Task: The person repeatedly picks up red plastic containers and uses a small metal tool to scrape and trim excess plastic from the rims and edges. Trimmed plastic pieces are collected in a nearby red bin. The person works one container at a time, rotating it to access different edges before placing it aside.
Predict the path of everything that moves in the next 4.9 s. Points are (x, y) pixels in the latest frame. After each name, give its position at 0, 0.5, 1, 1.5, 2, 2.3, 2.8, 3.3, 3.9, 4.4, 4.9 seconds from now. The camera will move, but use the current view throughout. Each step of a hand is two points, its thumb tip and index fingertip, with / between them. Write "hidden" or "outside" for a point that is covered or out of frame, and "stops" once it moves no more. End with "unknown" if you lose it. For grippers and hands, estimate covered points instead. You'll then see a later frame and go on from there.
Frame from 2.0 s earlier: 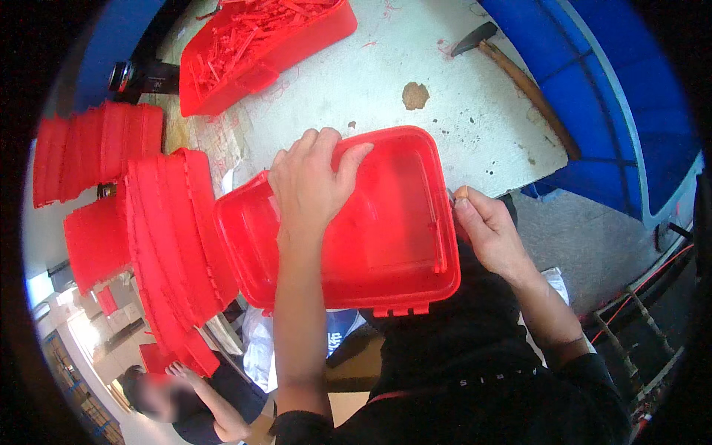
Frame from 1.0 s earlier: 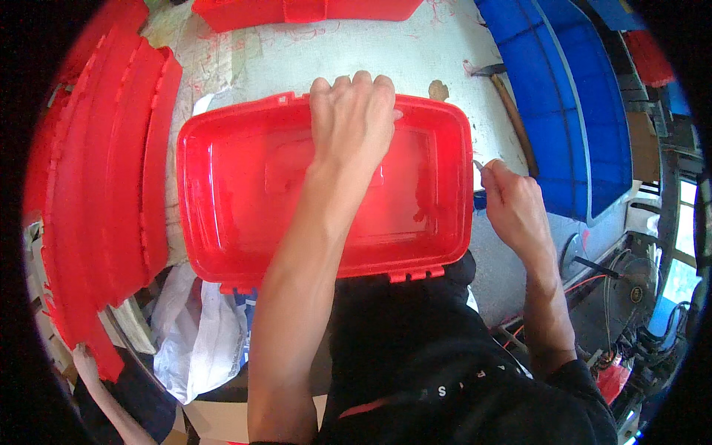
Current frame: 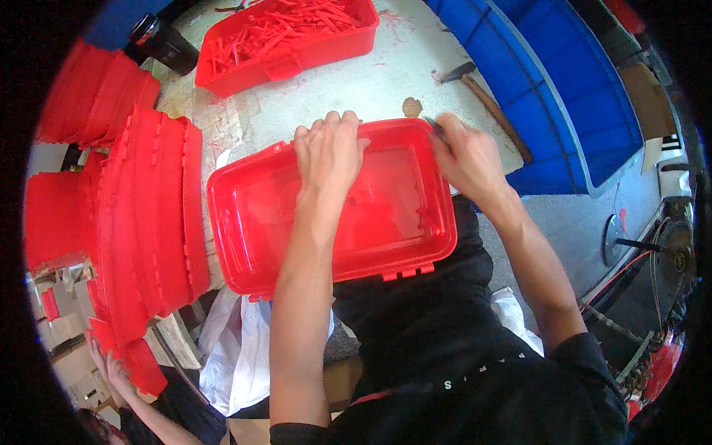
red plastic toolbox lid: (334, 204) (328, 208) (332, 219) (334, 216) (327, 210) (322, 200) (333, 164) stops
small yellow-handled trimming knife: (439, 131) (463, 228) (470, 195) (456, 238) (446, 168) (473, 88) (473, 126) (474, 137) stops
red plastic carry handle: hidden hidden hidden hidden hidden hidden hidden hidden hidden (214, 342) (448, 168)
left hand: (364, 142)/(345, 132) (361, 142)/(342, 135) (367, 148)/(349, 138) (367, 148)/(351, 135) (358, 151)/(344, 134) (309, 139)/(300, 134) (431, 208)/(425, 178) (271, 312)/(263, 307) (296, 296)/(288, 295) (232, 341)/(228, 340) (256, 126)/(248, 123)
right hand: (430, 145)/(439, 132) (457, 233)/(457, 224) (458, 205)/(458, 200) (453, 251)/(456, 248) (455, 170)/(460, 163) (472, 114)/(472, 92) (481, 108)/(468, 96) (446, 222)/(443, 223) (430, 261)/(424, 257) (350, 314)/(325, 290) (440, 196)/(435, 182)

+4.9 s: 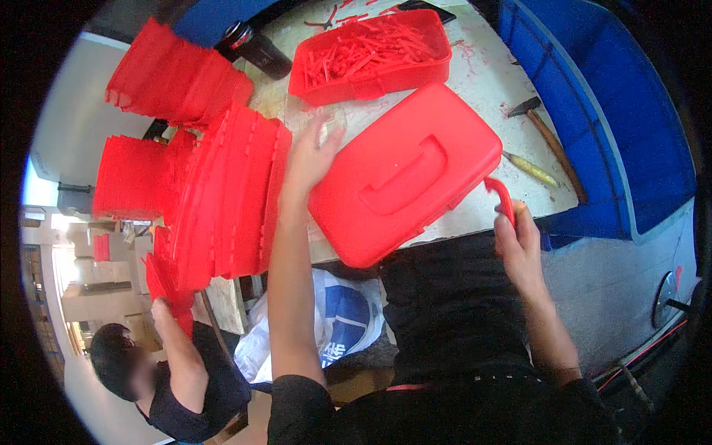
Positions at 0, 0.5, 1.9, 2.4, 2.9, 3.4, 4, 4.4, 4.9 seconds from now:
red plastic toolbox lid: (405, 175) (405, 175) (419, 215) (417, 213) (419, 218) (424, 215) (431, 223) (455, 260) (406, 240)
small yellow-handled trimming knife: (530, 169) (530, 169) (530, 169) (530, 169) (530, 169) (533, 167) (539, 165) (544, 162) (488, 252)
red plastic carry handle: (503, 198) (474, 122) (446, 212) (437, 195) (433, 201) (443, 199) (442, 201) (440, 216) (436, 243)
left hand: (341, 138)/(335, 134) (339, 200)/(322, 195) (388, 145)/(374, 162) (392, 156)/(381, 147) (388, 157)/(380, 146) (354, 152)/(348, 136) (457, 152)/(440, 156) (412, 288)/(421, 283) (364, 267)/(364, 228)
right hand: (492, 223)/(490, 210) (463, 140)/(453, 147) (446, 189)/(449, 180) (427, 184)/(428, 175) (424, 186)/(419, 165) (492, 153)/(490, 136) (517, 268)/(513, 259) (520, 168)/(510, 156) (494, 253)/(489, 255)

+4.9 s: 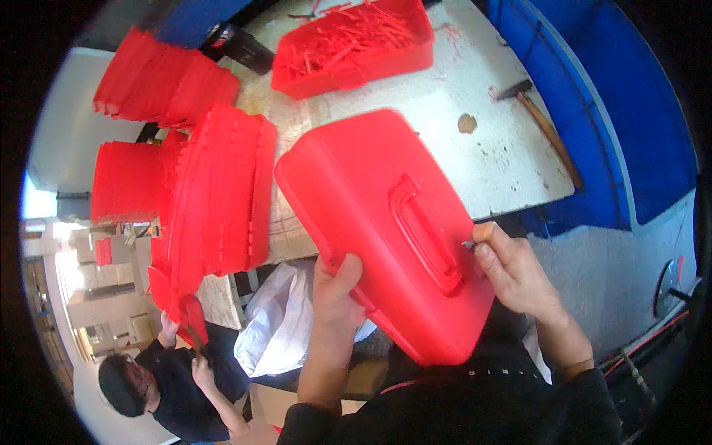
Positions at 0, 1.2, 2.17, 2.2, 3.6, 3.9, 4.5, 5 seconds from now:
red plastic toolbox lid: (387, 234) (387, 250) (110, 179) (121, 191) (175, 202) stops
red plastic toolbox lid: hidden hidden (620, 100) (620, 100) outside (387, 171) (404, 185) (422, 180)
small yellow-handled trimming knife: (473, 246) (472, 282) (521, 125) stops
red plastic carry handle: (418, 236) (430, 252) hidden hidden hidden hidden hidden hidden
left hand: (342, 263)/(345, 222) (368, 279)/(361, 241) (127, 172)/(113, 160) (141, 174)/(128, 163) (472, 203)/(403, 68) (363, 270)/(350, 262) (369, 276)/(368, 264) (415, 276)/(407, 264)
right hand: (480, 245)/(476, 247) (471, 280)/(476, 282) (567, 199)/(559, 164) (591, 194)/(584, 161) (613, 115)/(618, 81) (457, 201)/(459, 168) (536, 133)/(535, 121) (393, 38)/(400, 30)

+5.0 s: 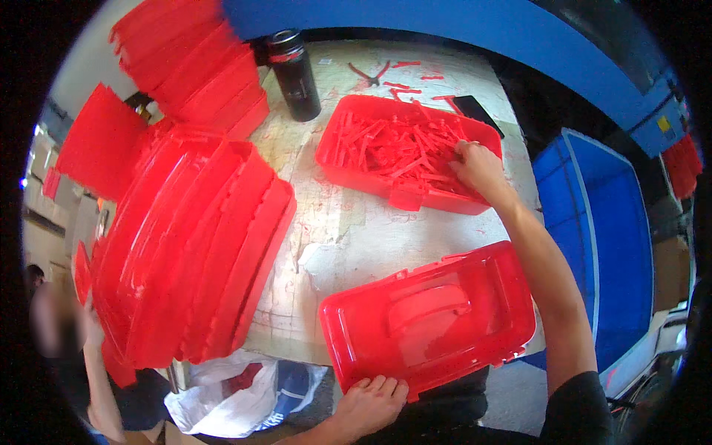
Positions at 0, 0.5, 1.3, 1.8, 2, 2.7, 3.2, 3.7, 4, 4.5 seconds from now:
red plastic toolbox lid: (428, 317) (433, 340) (444, 323) (436, 315) (437, 323) (420, 363) stops
small red plastic strip: (458, 154) (488, 293) (538, 373) (533, 274) (513, 335) (453, 285) (449, 285) (448, 283) (448, 282) hidden
left hand: (401, 401)/(396, 389) (435, 342)/(430, 300) (450, 253)/(461, 239) (342, 332)/(336, 299) (352, 279)/(369, 248) (430, 296)/(427, 272) (438, 287)/(422, 270) (436, 284)/(423, 269) (434, 283)/(419, 270) (432, 278)/(418, 267)
right hand: (453, 161)/(461, 155) (497, 295)/(496, 285) (539, 381)/(532, 380) (530, 296)/(526, 282) (516, 344)/(512, 334) (465, 297)/(469, 295) (459, 287)/(464, 285) (463, 289)/(467, 293) (460, 289)/(466, 292) (459, 282)/(466, 282)

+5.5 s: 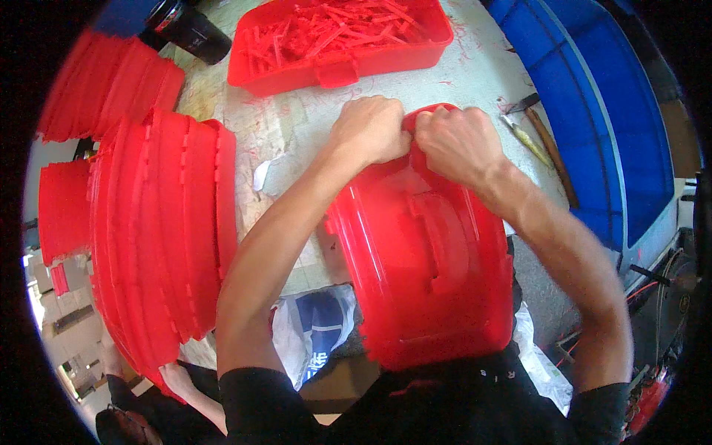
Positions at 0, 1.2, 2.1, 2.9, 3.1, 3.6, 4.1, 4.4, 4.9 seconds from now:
red plastic toolbox lid: (425, 245) (406, 248) (408, 205) (408, 205) (408, 205) (413, 242) (424, 244) (426, 244) (429, 239)
small red plastic strip: hidden hidden (469, 28) (529, 237) (567, 182) (502, 157) (407, 138) (408, 143) (406, 144)
left hand: (399, 137)/(385, 130) (384, 101)/(408, 99) (331, 193)/(311, 140) (522, 174)/(534, 173) (500, 158)/(522, 149) (392, 129)/(383, 118) (394, 152)/(384, 135) (393, 149)/(375, 140) (388, 148)/(372, 144)
right hand: (433, 138)/(437, 138) (384, 165)/(377, 150) (456, 37)/(441, 34) (531, 227)/(534, 215) (563, 193)/(552, 202) (510, 171)/(509, 168) (430, 144)/(430, 137) (429, 145)/(432, 142) (419, 147)/(433, 149)

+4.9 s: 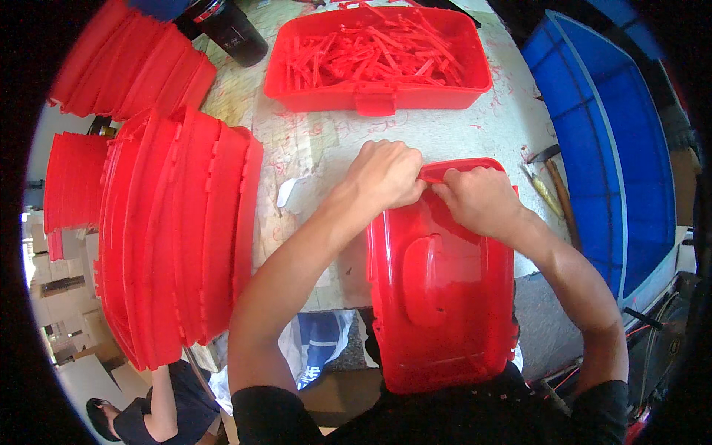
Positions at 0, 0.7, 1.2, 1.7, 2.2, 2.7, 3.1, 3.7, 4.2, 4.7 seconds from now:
red plastic toolbox lid: (442, 276) (442, 274) (440, 273) (439, 275) (422, 277) (441, 280) (427, 269) (435, 268) (439, 266) (442, 268)
small yellow-handled trimming knife: (544, 190) (544, 190) (544, 190) (544, 190) (528, 171) (547, 222) (530, 261) (508, 243) (510, 248) (504, 288)
left hand: (414, 184)/(399, 177) (415, 174)/(402, 166) (416, 171)/(402, 164) (421, 175)/(409, 165) (410, 175)/(389, 165) (463, 175)/(458, 135) (461, 195)/(461, 177) (485, 208)/(466, 196) stops
right hand: (444, 187)/(456, 190) (441, 180)/(448, 180) (439, 175)/(449, 175) (447, 172)/(454, 170) (530, 179)/(533, 163) (549, 226)/(538, 224) (535, 264)/(524, 267) (518, 237)/(504, 253) (512, 246)/(506, 254) (509, 298)/(506, 302)

